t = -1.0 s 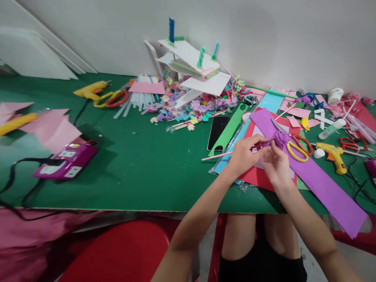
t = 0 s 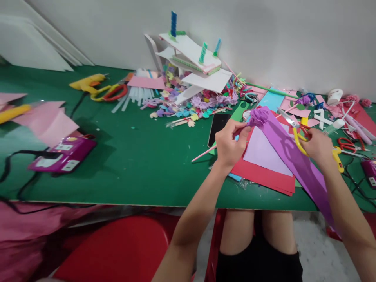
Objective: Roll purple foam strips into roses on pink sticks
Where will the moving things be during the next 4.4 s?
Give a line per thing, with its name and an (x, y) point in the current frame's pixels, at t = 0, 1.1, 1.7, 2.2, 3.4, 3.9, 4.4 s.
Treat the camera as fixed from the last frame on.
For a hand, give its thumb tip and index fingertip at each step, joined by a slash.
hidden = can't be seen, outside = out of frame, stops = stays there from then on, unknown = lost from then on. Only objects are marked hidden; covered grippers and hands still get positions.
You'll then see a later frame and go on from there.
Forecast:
purple foam rose on pink stick: (258, 117) (278, 121) (286, 130) (286, 133) (283, 135) stops
scissors with yellow and red handles: (297, 128) (290, 168) (293, 167) (292, 165) (291, 168) (291, 168) hidden
left hand: (250, 128)/(247, 129) (269, 129)/(261, 134) (273, 138)/(271, 143) (272, 141)/(271, 145) (268, 142)/(271, 143) (268, 143)/(269, 146) (267, 146)/(272, 146)
right hand: (295, 138)/(302, 138) (286, 193)/(276, 165) (290, 189)/(277, 167) (289, 185)/(283, 176) (289, 182)/(279, 181) (295, 187)/(281, 190) unknown

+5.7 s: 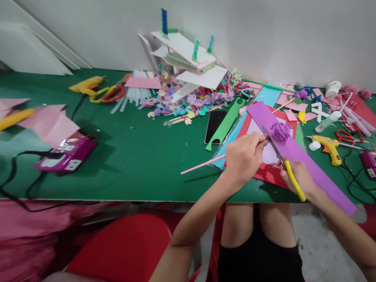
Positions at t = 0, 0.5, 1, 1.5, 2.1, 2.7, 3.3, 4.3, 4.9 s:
purple foam rose on pink stick: (279, 133) (285, 136) (284, 143) (287, 158) (259, 120) (276, 149) (270, 151) (270, 145) (273, 141)
scissors with yellow and red handles: (284, 162) (286, 163) (288, 165) (296, 177) (293, 153) (303, 155) (324, 157) stops
left hand: (266, 139)/(264, 144) (269, 143)/(268, 147) (277, 148)/(264, 151) (280, 164)/(263, 159) (247, 128)/(245, 131) (269, 153)/(268, 156) (267, 154)/(269, 149) (266, 145)/(269, 149) (269, 143)/(272, 141)
right hand: (276, 169)/(277, 169) (282, 183)/(275, 164) (276, 181)/(281, 162) (281, 179)/(291, 169) (298, 160)/(300, 149) (278, 152)/(273, 150) (275, 149)/(269, 153) (273, 143)/(269, 153) (278, 140)/(275, 147)

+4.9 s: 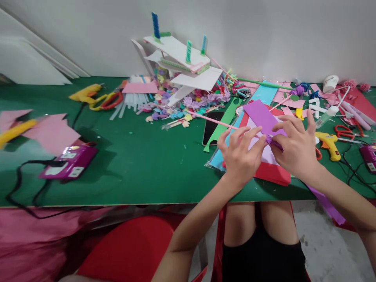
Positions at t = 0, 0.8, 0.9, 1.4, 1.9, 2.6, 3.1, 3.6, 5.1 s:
purple foam rose on pink stick: (269, 139) (270, 141) (270, 140) (269, 142) (270, 138) (267, 119) (271, 125) (274, 134) (278, 140)
left hand: (265, 142)/(267, 139) (270, 144)/(266, 140) (270, 142)/(268, 143) (271, 145)/(259, 151) (269, 141)/(268, 135) (265, 118)/(258, 120) (262, 128)/(264, 124) (275, 137)/(273, 140) (271, 141)/(270, 144)
right hand: (273, 138)/(271, 145) (277, 138)/(273, 144) (277, 137)/(273, 144) (275, 138)/(273, 147) (276, 135)/(275, 145) (276, 112)/(270, 122) (278, 122)/(276, 131) (278, 132)/(277, 141) (274, 143)/(275, 148)

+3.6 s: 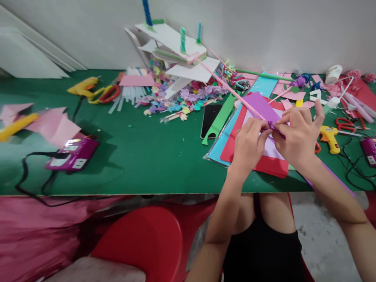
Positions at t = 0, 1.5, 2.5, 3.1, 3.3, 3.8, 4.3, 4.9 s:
purple foam rose on pink stick: (271, 125) (274, 131) (280, 151) (283, 145) (280, 144) (283, 136) (283, 132) (277, 136)
small purple foam scrap: hidden hidden hidden hidden hidden (253, 131) (243, 129) (247, 134)
left hand: (271, 129)/(270, 132) (266, 133)/(266, 136) (277, 153)/(286, 149) (279, 143)/(282, 145) (272, 141)/(276, 142) (261, 131)/(260, 136) (257, 128)/(254, 121) (279, 142)/(275, 141)
right hand: (274, 124)/(274, 133) (270, 134)/(270, 139) (275, 156)/(275, 152) (280, 152)/(282, 144) (275, 150)/(278, 143) (280, 142)/(283, 140) (279, 133)/(280, 135) (277, 140)/(275, 143)

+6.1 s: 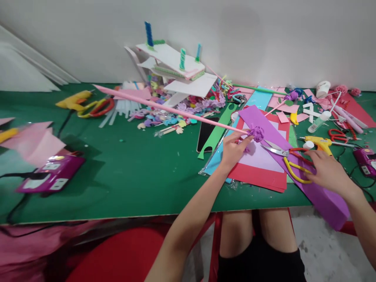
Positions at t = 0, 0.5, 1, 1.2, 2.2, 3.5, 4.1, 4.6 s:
purple foam rose on pink stick: (257, 134) (255, 133) (248, 127) (247, 127) (249, 128) hidden (255, 134) (252, 136)
scissors with yellow and red handles: (288, 155) (286, 159) (297, 161) (280, 165) (261, 157) (268, 155) (274, 152) (276, 149)
left hand: (253, 136)/(253, 135) (252, 135)/(251, 134) (243, 129)/(242, 129) (243, 129)/(242, 131) (243, 134)/(248, 133) unknown
right hand: (306, 173)/(303, 160) (302, 172)/(302, 162) (307, 181)/(305, 170) (296, 186)/(291, 163) (268, 175)/(278, 155) (275, 170)/(286, 154) (285, 163)/(293, 154) (286, 160)/(297, 156)

